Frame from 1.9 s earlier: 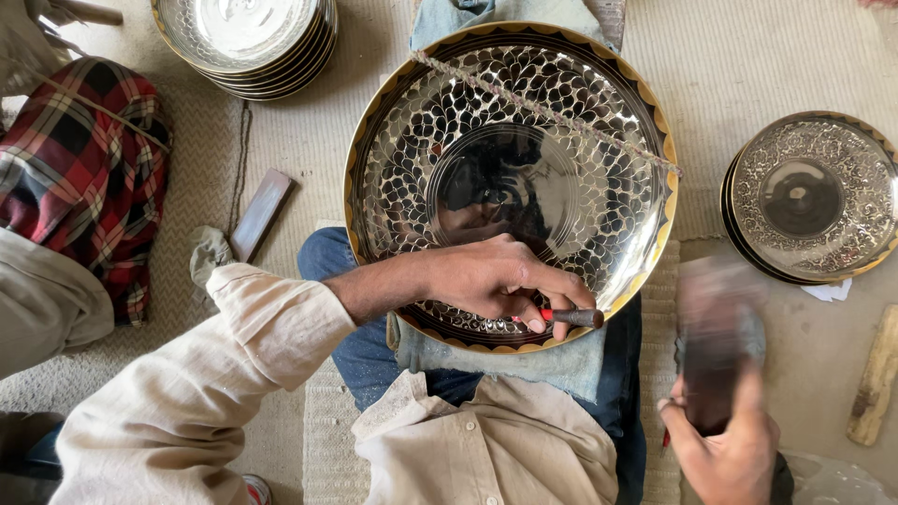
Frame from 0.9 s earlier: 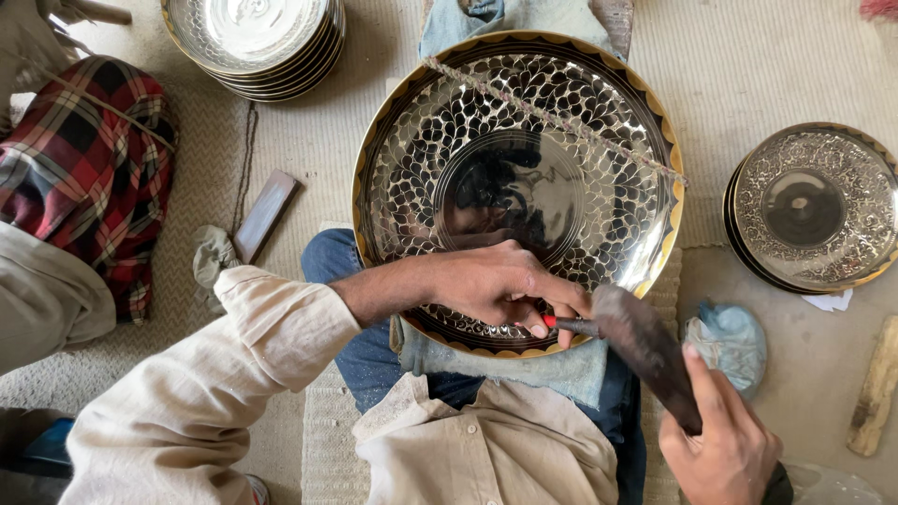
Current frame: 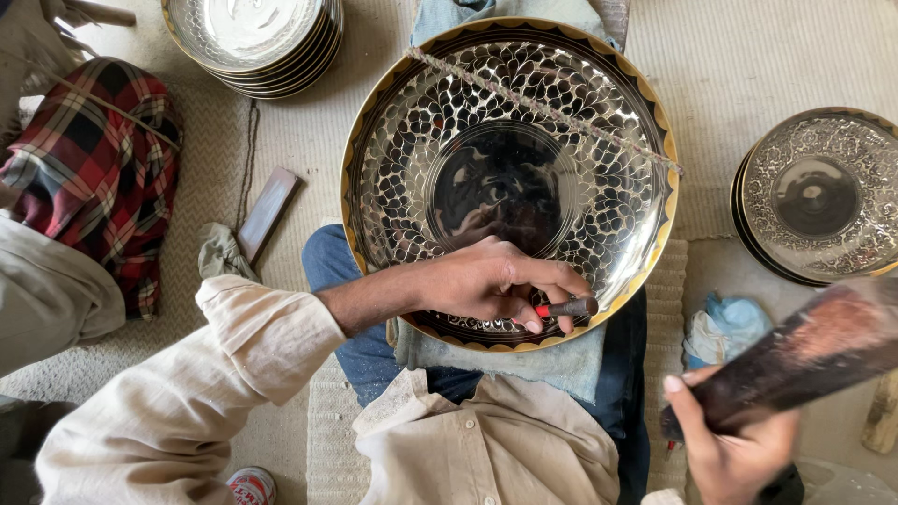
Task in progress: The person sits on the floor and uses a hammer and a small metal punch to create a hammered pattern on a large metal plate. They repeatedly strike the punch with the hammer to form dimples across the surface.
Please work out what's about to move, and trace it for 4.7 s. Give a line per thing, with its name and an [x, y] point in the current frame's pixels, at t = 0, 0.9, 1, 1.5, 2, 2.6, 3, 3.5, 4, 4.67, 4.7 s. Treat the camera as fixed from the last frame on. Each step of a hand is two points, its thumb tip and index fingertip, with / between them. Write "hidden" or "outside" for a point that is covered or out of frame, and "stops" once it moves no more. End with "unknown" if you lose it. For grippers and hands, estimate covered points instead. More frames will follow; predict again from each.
dark wooden mallet stick: [789, 361] [726, 303] [648, 309] [711, 277] [662, 297] [681, 296] [655, 297] [798, 292] [639, 283] [635, 272] [650, 261]
small metal punch with red band: [561, 309] [565, 296] [561, 297] [565, 295] [565, 299] [565, 301] [558, 293] [556, 286] stops
left hand: [540, 325]/[594, 295] [550, 321]/[589, 278] [548, 320]/[589, 279] [546, 316]/[592, 274] [543, 314]/[594, 271] [546, 319]/[592, 280] [547, 309]/[587, 267] [555, 317]/[572, 260] [554, 309]/[575, 259] [551, 303]/[567, 250] [551, 303]/[568, 249]
right hand: [681, 381]/[750, 363] [666, 363]/[718, 302] [667, 363]/[713, 298] [669, 355]/[710, 285] [663, 358]/[709, 278] [662, 356]/[698, 295] [657, 356]/[692, 284] [716, 324]/[819, 266] [680, 337]/[699, 261] [675, 327]/[690, 230] [673, 327]/[692, 229]

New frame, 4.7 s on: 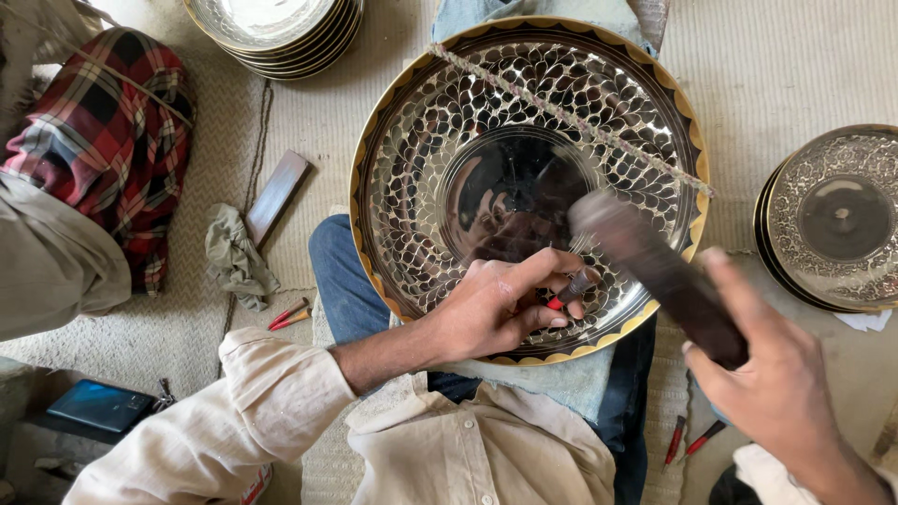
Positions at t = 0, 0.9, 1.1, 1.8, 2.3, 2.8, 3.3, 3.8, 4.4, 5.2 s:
dark wooden mallet stick: [665, 278] [696, 274] [688, 277] [725, 275] [730, 351] [780, 437] [662, 358] [749, 357] [762, 347] [668, 354]
small metal punch with red band: [567, 293] [567, 292] [566, 295] [569, 298] [569, 287] [577, 326] [573, 327] [577, 326] [578, 327] [569, 328]
left hand: [558, 315]/[580, 262] [556, 315]/[582, 267] [554, 315]/[582, 267] [550, 317]/[584, 271] [559, 318]/[600, 263] [551, 337]/[614, 314] [549, 347]/[612, 319] [552, 344]/[611, 318] [551, 342]/[604, 323] [552, 338]/[614, 320]
right hand: [683, 348]/[714, 248] [687, 354]/[698, 266] [696, 353]/[704, 264] [700, 352]/[743, 254] [623, 369]/[694, 344] [678, 429]/[804, 447] [666, 409]/[742, 375] [678, 400]/[751, 351] [686, 397]/[743, 342] [693, 398]/[737, 350]

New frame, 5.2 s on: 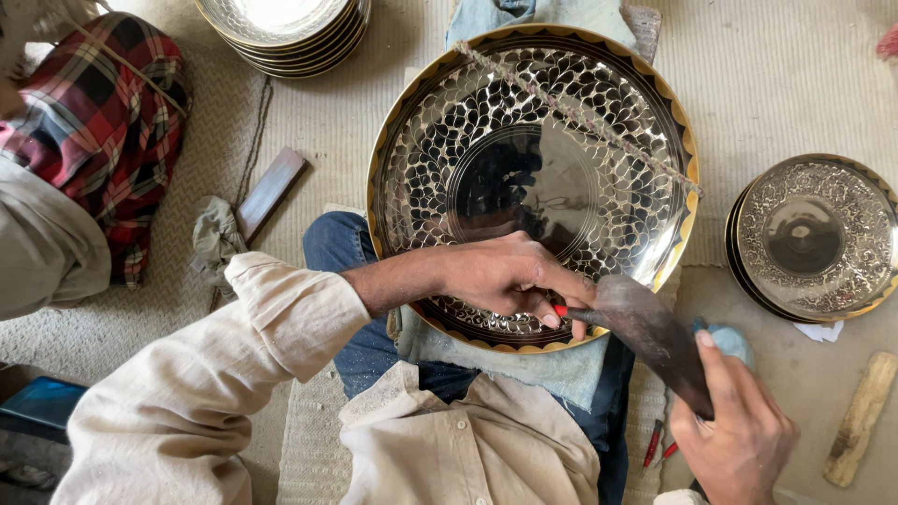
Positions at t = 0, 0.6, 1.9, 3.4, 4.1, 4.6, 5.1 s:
dark wooden mallet stick: [659, 345] [714, 348] [684, 322] [721, 352] [772, 502] [739, 375] [688, 355]
small metal punch with red band: [575, 313] [587, 300] [587, 297] [586, 273] [600, 309] stops
left hand: [557, 324]/[618, 304] [564, 316]/[616, 288] [573, 319]/[611, 288] [566, 290]/[621, 265] [572, 322]/[636, 304] stops
right hand: [681, 388]/[724, 337] [675, 385]/[775, 355] [683, 378]/[750, 312] [646, 383]/[723, 351] [685, 431]/[708, 445] [664, 409]/[742, 372] [679, 403]/[762, 354]

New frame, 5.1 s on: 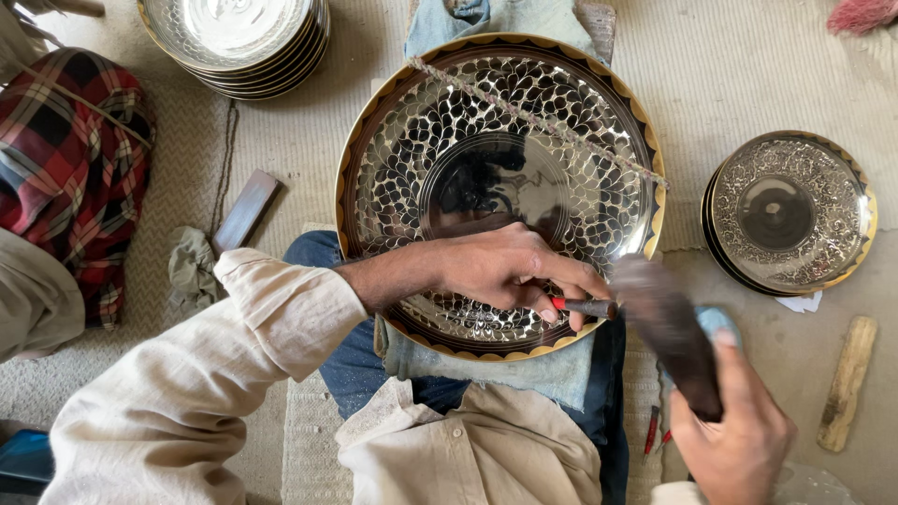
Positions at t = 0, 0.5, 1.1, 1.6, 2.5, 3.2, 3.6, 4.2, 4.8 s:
dark wooden mallet stick: [673, 337] [703, 338] [795, 375] [696, 353] [656, 245] [618, 245] [628, 242] [622, 239] [638, 236]
small metal punch with red band: [581, 306] [581, 307] [586, 302] [551, 234] [544, 251] [546, 259] stops
left hand: [551, 316]/[618, 294] [537, 305]/[614, 296] [542, 301]/[616, 289] [549, 256]/[566, 213] [545, 269]/[553, 222] [538, 269]/[559, 233] [541, 272]/[563, 234] [544, 274]/[565, 239] [546, 272]/[568, 230]
right hand: [671, 385]/[743, 328] [688, 382]/[728, 325] [691, 376]/[785, 348] [608, 354]/[649, 332] [670, 290]/[713, 216] [684, 281]/[690, 221] [683, 284]/[694, 201] [676, 286]/[690, 198] [682, 285]/[684, 199]

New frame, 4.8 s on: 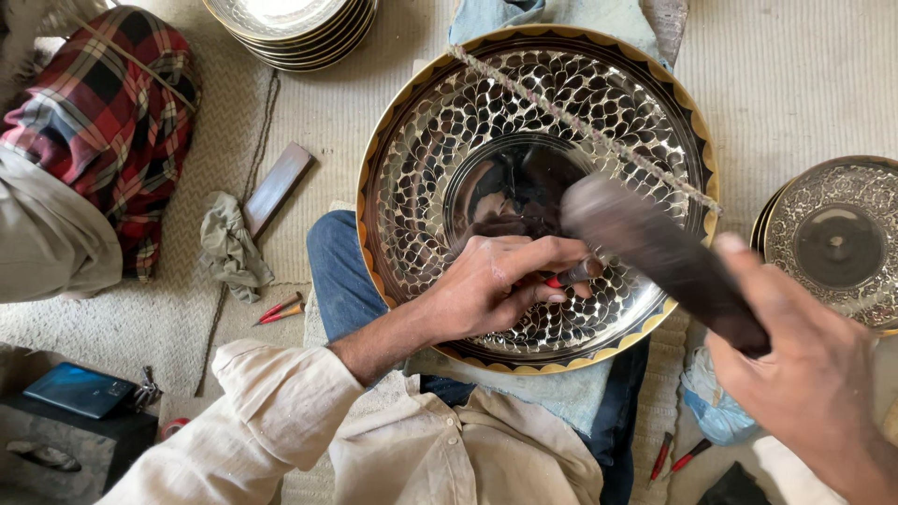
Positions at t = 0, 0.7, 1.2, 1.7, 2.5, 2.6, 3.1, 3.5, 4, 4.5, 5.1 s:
dark wooden mallet stick: [668, 264] [670, 258] [660, 269] [653, 281] [642, 279] [715, 255] [674, 264] [652, 285] [730, 252] [647, 270] [643, 279]
small metal punch with red band: [567, 276] [566, 267] [559, 272] [559, 279] [558, 281] [565, 278] [563, 281] [557, 282] [556, 265] [549, 267] [529, 274]
left hand: [558, 289]/[588, 249] [559, 283]/[581, 244] [552, 288]/[568, 248] [556, 292]/[582, 255] [556, 293]/[583, 259] [554, 293]/[583, 258] [558, 297]/[582, 258] [556, 295]/[582, 260] [554, 283]/[574, 242] [549, 278]/[563, 242] [530, 288]/[536, 256]
right hand: [710, 325]/[729, 232] [717, 319]/[736, 235] [725, 315]/[720, 249] [707, 324]/[727, 276] [693, 323]/[711, 249] [694, 325]/[736, 240] [698, 324]/[724, 245] [708, 326]/[726, 251] [706, 327]/[764, 244] [696, 328]/[694, 251] [704, 331]/[684, 257]

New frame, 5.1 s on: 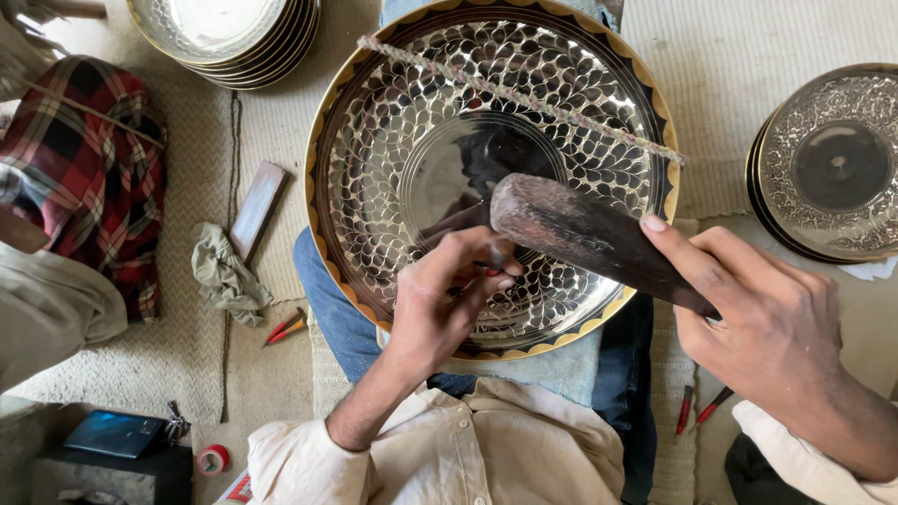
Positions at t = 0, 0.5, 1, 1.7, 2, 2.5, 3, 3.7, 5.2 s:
dark wooden mallet stick: [617, 247] [619, 254] [703, 238] [643, 225] [612, 253] [667, 214] [616, 256] [678, 218] [607, 257]
small metal punch with red band: [495, 264] [511, 268] [515, 259] [517, 263] [515, 267] [518, 267] [514, 271] [509, 254] [479, 270]
left hand: [501, 277]/[498, 244] [509, 282]/[517, 252] [501, 279]/[524, 238] [510, 283]/[529, 246] [510, 283]/[531, 251] [510, 287]/[532, 255] [508, 288]/[531, 258] [508, 272]/[520, 231] [492, 289]/[477, 248]
right hand: [693, 290]/[652, 218] [692, 291]/[648, 225] [687, 280]/[709, 250] [683, 299]/[664, 218] [680, 297]/[673, 215] [679, 297]/[683, 214] [686, 296]/[687, 212] [681, 290]/[727, 196] [703, 294]/[633, 233]

